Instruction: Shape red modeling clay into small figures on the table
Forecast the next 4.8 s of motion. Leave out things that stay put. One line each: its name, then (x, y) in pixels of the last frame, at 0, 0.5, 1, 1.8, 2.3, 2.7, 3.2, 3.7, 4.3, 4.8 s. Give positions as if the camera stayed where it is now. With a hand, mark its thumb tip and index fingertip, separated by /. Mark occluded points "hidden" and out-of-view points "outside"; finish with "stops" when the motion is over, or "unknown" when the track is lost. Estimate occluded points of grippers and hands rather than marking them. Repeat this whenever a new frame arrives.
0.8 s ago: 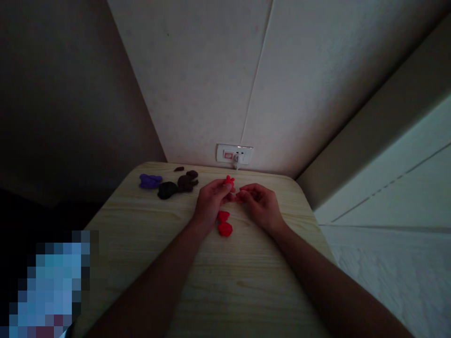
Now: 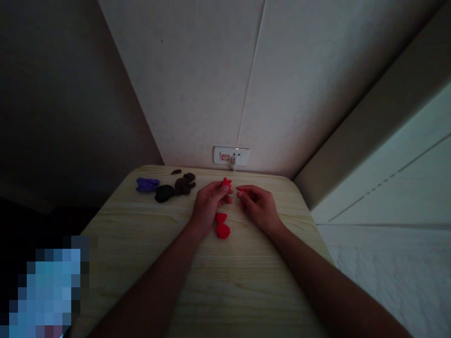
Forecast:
red clay figure: (227, 183) (227, 183) (228, 184) (233, 187) stops
left hand: (230, 185)/(231, 184) (230, 185)/(232, 185) (231, 185)/(232, 185) (238, 191)/(237, 187) (240, 194)/(237, 189) (240, 195)/(236, 188) (241, 196)/(236, 188) (240, 197)/(236, 190) (238, 194)/(237, 188) (236, 189)/(236, 187)

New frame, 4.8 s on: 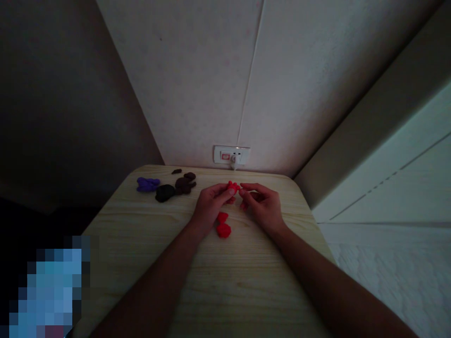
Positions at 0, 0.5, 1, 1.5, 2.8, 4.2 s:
red clay figure: (233, 188) (234, 188) (229, 183) (225, 181) (226, 179) (228, 183)
smaller red clay lump: (223, 217) (223, 217) (223, 217) (223, 217) (234, 197) (233, 203)
left hand: (237, 188)/(237, 187) (239, 190)/(239, 190) (232, 184)/(233, 183) (228, 184)/(216, 183) (237, 196)/(232, 179) (236, 198)/(234, 184)
right hand: (240, 192)/(238, 187) (240, 192)/(239, 191) (248, 186)/(247, 184) (223, 224)/(218, 213) (237, 198)/(239, 197) (235, 198)/(235, 200)

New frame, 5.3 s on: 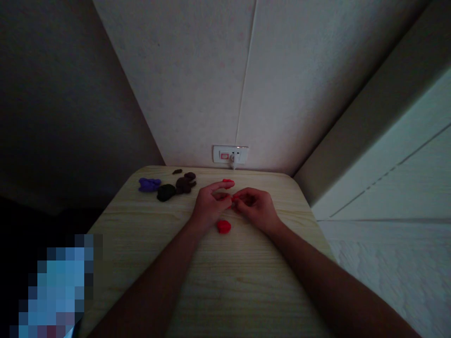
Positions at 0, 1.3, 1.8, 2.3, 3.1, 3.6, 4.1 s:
smaller red clay lump: (235, 200) (234, 199) (232, 199) (226, 204) stops
left hand: (232, 200)/(234, 184) (232, 201)/(234, 186) (237, 199)/(233, 184) (234, 193)/(233, 186) (238, 194)/(218, 192) (236, 193)/(229, 185) (233, 186)/(229, 183)
right hand: (232, 203)/(232, 201) (234, 203)/(235, 202) (233, 199)/(237, 195) (238, 189)/(237, 198) (236, 191)/(236, 195) (241, 187)/(240, 183) (240, 186)/(243, 191)

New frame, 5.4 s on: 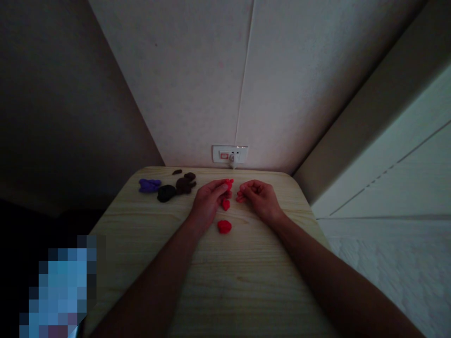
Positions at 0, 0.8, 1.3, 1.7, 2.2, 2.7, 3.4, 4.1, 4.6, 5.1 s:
right hand: (240, 186)/(241, 190) (234, 194)/(241, 195) (234, 198)/(240, 193) (233, 197)/(237, 197) (236, 192)/(237, 188) (237, 191)/(239, 189) (238, 189)/(238, 189) (237, 190)/(236, 192) (238, 189)/(238, 188) (234, 194)/(235, 192)

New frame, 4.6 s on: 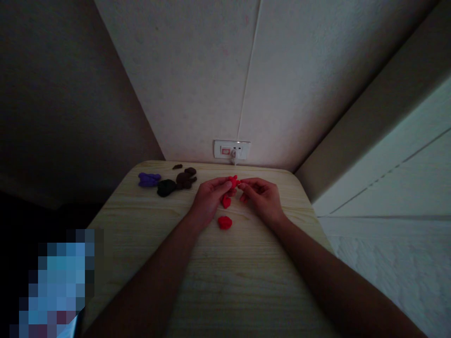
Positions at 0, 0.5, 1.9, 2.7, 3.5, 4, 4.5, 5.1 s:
red clay figure: (234, 181) (230, 178) (228, 176) (229, 175) (229, 177) (227, 175) (229, 177) (220, 171)
left hand: (235, 183)/(236, 179) (229, 178)/(231, 179) (230, 178)/(227, 175) (229, 178)/(230, 174) (229, 178)/(230, 176) (227, 177)/(227, 175) (229, 178)/(230, 175) (221, 173)/(221, 172)
right hand: (239, 185)/(239, 184) (235, 190)/(236, 188) (245, 179)/(244, 189) (241, 183)/(237, 182) (233, 196)/(241, 194) (236, 191)/(241, 187) (238, 186)/(240, 192) (235, 193)/(237, 186)

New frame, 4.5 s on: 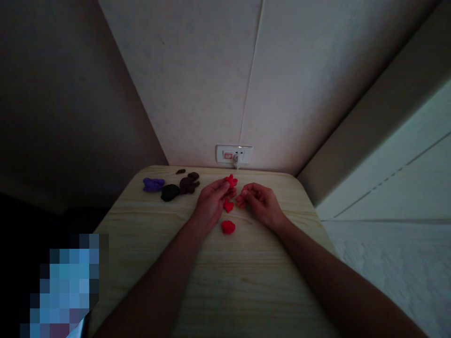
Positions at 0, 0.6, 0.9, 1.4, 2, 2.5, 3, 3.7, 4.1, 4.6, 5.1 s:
red clay figure: (232, 181) (223, 176) (230, 179) (233, 182) (232, 181) (237, 185) (240, 184) (240, 182) (234, 179) stops
left hand: (232, 183)/(232, 180) (224, 177)/(224, 176) (230, 179)/(230, 178) (233, 182)/(226, 181) (232, 183)/(221, 187) (238, 186)/(225, 190) (243, 190)/(232, 190) (240, 192)/(245, 184) (242, 194)/(239, 178) (241, 195)/(235, 174) (238, 197)/(235, 176)
right hand: (241, 191)/(242, 196) (238, 197)/(240, 190) (240, 192)/(239, 194) (239, 193)/(239, 192) (241, 190)/(243, 192) (240, 194)/(237, 187) (240, 192)/(239, 188) (242, 190)/(241, 185) (241, 191)/(241, 192) (239, 196)/(240, 199) (238, 197)/(237, 199)

